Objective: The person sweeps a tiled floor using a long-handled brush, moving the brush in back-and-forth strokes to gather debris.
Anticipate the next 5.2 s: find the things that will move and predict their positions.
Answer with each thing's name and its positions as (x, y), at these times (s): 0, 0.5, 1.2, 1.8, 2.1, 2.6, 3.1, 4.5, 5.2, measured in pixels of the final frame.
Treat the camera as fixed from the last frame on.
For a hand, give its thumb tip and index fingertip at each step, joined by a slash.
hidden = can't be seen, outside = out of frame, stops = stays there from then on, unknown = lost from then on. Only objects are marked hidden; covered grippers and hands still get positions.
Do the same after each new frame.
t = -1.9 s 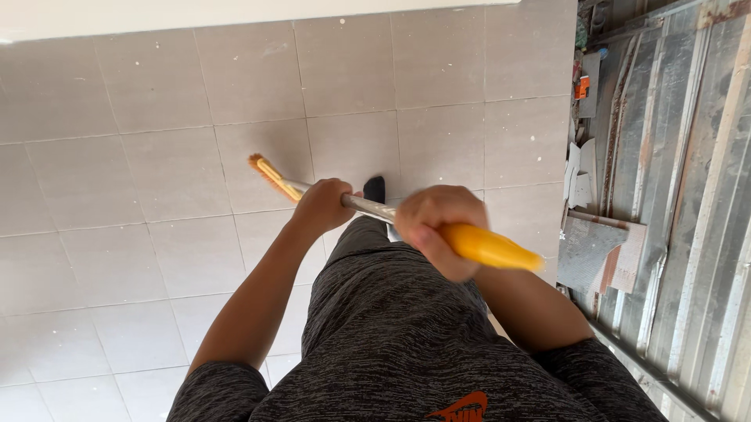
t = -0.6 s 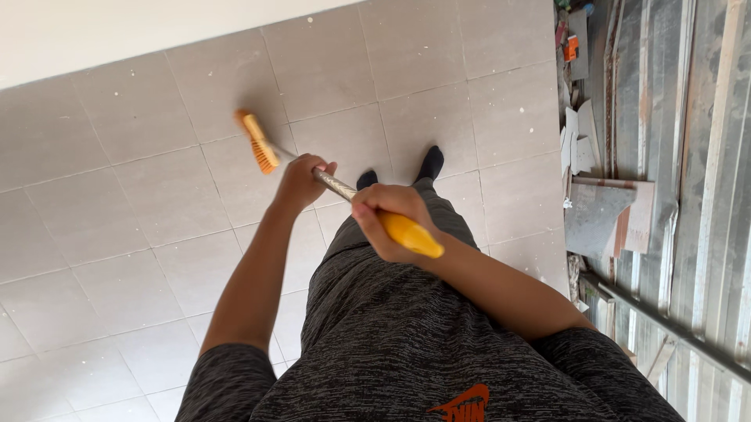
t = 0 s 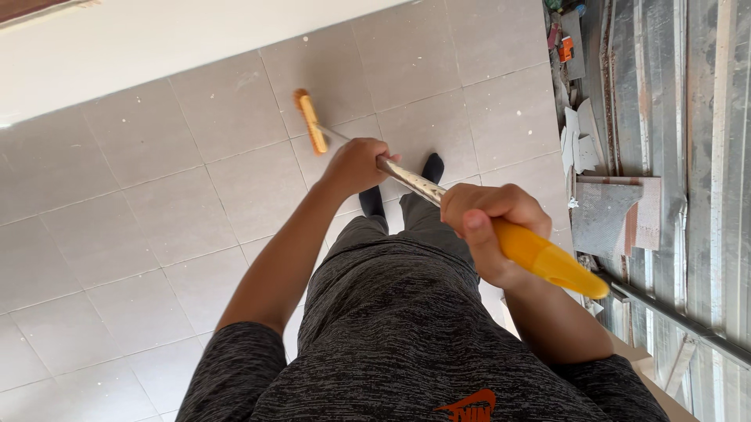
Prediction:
broom with orange bristles, metal shaft and yellow grip: (381, 163) (325, 143) (377, 142) (373, 166) (405, 153) (356, 183) (422, 159) (437, 110) (406, 112)
left hand: (396, 160)/(379, 167) (326, 143)/(330, 140) (389, 141)/(380, 144) (385, 162)/(366, 170) (418, 145)/(395, 155) (365, 179)/(346, 190) (432, 153)/(409, 160) (441, 108)/(419, 111) (403, 112)/(391, 112)
right hand: (464, 215)/(474, 219) (360, 194)/(374, 205) (468, 257)/(479, 259) (386, 235)/(419, 241) (413, 260)/(447, 261) (423, 230)/(451, 242) (430, 252)/(472, 262) (468, 198)/(489, 211) (452, 179)/(465, 188)

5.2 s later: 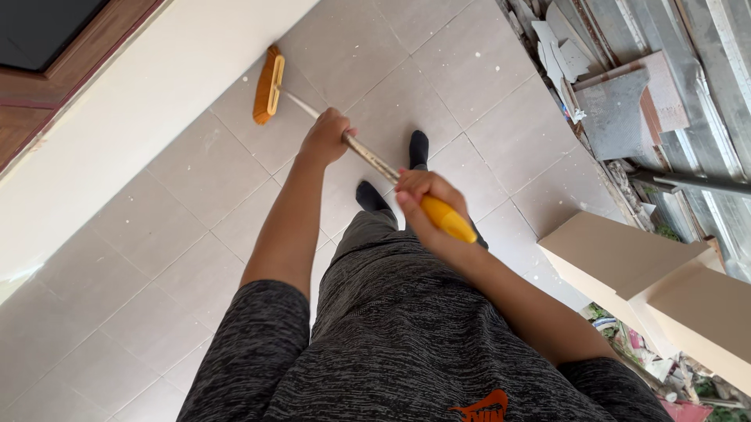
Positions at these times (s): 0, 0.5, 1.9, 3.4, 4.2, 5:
broom with orange bristles, metal shaft and yellow grip: (347, 138) (405, 126) (427, 102) (367, 151) (430, 155) (260, 197)
left hand: (355, 132)/(343, 136) (411, 120)/(394, 124) (435, 107)/(423, 86) (389, 138)/(382, 138) (448, 178)/(424, 126) (290, 166)/(286, 164)
right hand: (394, 200)/(408, 206) (476, 227)/(491, 223) (360, 245)/(341, 225) (348, 280)/(354, 269) (461, 189)/(497, 207) (238, 289)/(246, 285)

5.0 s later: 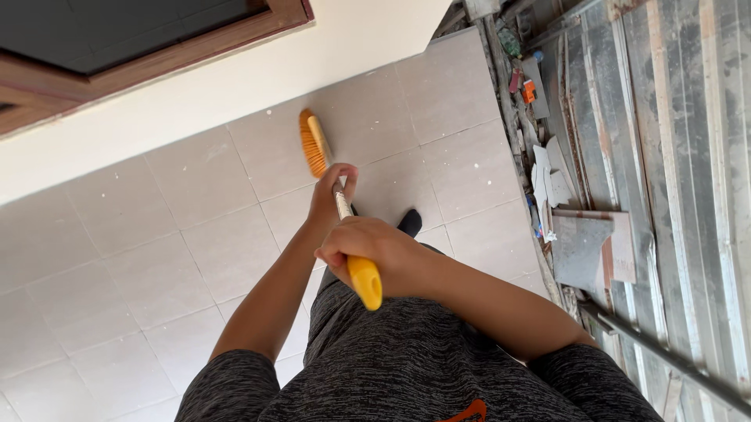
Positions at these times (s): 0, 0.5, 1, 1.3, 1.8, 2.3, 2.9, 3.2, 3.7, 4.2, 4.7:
broom with orange bristles, metal shaft and yellow grip: (339, 191) (366, 126) (362, 145) (347, 157) (433, 152) (540, 116) (569, 98) (655, 111) (475, 124) (525, 105) (468, 143)
left hand: (355, 174)/(351, 171) (383, 125)/(382, 125) (388, 144)/(374, 149) (364, 157)/(352, 161) (438, 146)/(431, 154) (470, 161)/(465, 119) (457, 194)/(451, 155) (503, 160)/(486, 114) (453, 129)/(445, 116) (513, 120)/(510, 100) (457, 163)/(453, 147)
right hand: (323, 266)/(341, 263) (276, 237)/(281, 219) (364, 216)/(336, 206) (400, 169)/(416, 177) (389, 247)/(419, 258) (438, 196)/(449, 191) (468, 187)/(500, 191) (750, 194)/(745, 198) (535, 165)/(560, 186) (474, 177)/(491, 176) (608, 175)/(606, 177)

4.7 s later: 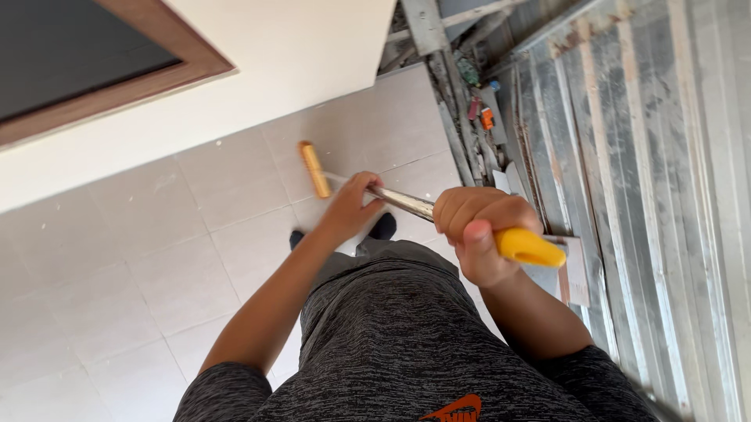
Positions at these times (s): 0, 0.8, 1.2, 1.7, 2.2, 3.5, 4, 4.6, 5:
broom with orange bristles, metal shaft and yellow grip: (375, 190) (310, 197) (393, 169) (475, 186) (473, 180) (488, 128) (501, 209) (500, 155) (521, 213)
left hand: (384, 202)/(378, 186) (332, 191)/(334, 188) (414, 160)/(412, 148) (482, 186)/(479, 180) (487, 186)/(489, 173) (550, 247)/(521, 232) (594, 355)/(575, 315) (553, 291)/(529, 269) (597, 296)/(557, 269)
right hand: (470, 235)/(474, 235) (298, 266)/(321, 274) (305, 265)/(327, 264) (416, 248)/(447, 221) (466, 215)/(498, 178) (456, 115)/(462, 109) (470, 203)/(473, 197) (472, 148)/(479, 138) (485, 224)/(484, 205)

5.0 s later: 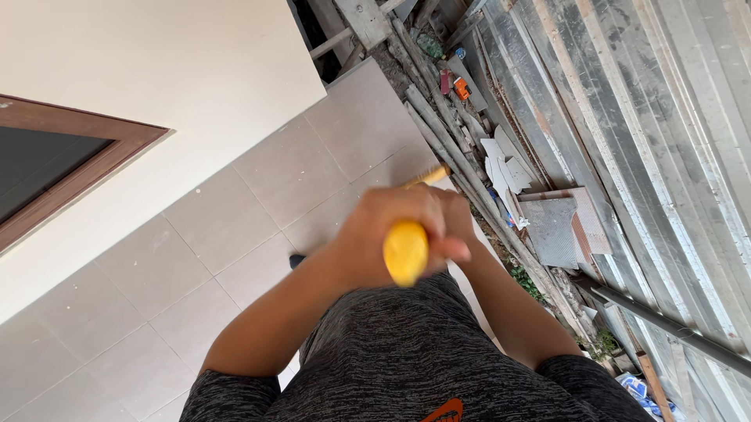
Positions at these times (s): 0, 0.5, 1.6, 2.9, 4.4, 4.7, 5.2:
broom with orange bristles, metal shaft and yellow grip: (419, 199) (394, 159) (393, 189) (408, 203) (400, 173) (407, 207) (435, 229)
left hand: (464, 266)/(432, 249) (454, 233)/(419, 227) (466, 276)/(447, 255) (458, 277)/(425, 262) (469, 292)/(444, 281) (485, 331)/(452, 317) (486, 310)/(480, 294)
right hand: (409, 216)/(406, 198) (377, 146)/(384, 145) (380, 187)/(384, 185) (397, 198)/(404, 199) (384, 159)/(387, 151) (394, 212)/(403, 186) (505, 240)/(485, 229)

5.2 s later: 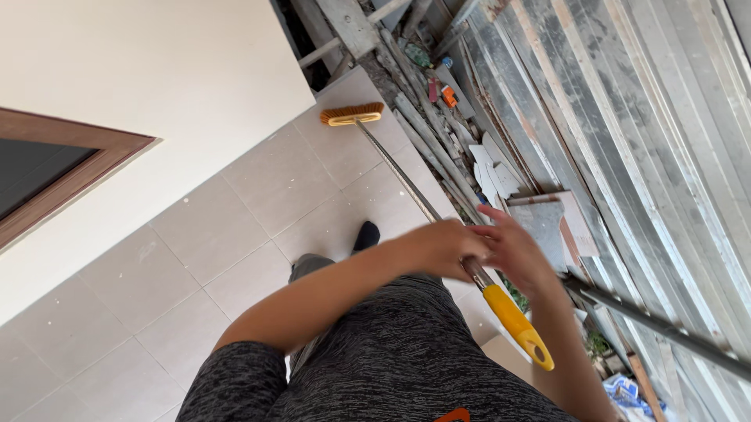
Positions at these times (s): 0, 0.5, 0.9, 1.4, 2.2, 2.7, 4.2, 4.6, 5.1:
broom with orange bristles, metal shaft and yellow grip: (425, 204) (413, 223) (392, 181) (399, 206) (217, 285) (234, 284) (184, 284) (137, 288) (169, 248)
left hand: (473, 285)/(468, 270) (454, 305)/(451, 295) (405, 256)/(419, 236) (373, 262)/(383, 225) (249, 276)/(244, 276) (275, 264)/(268, 276) (237, 255)/(223, 273) (184, 266)/(176, 273) (235, 224)/(232, 223)
right hand: (494, 215)/(475, 208) (476, 351)/(475, 310) (431, 294)/(436, 268) (483, 307)/(478, 274) (263, 307)/(250, 288) (216, 326)/(235, 336) (211, 304)/(237, 313) (103, 344)/(130, 346) (36, 378)/(57, 379)

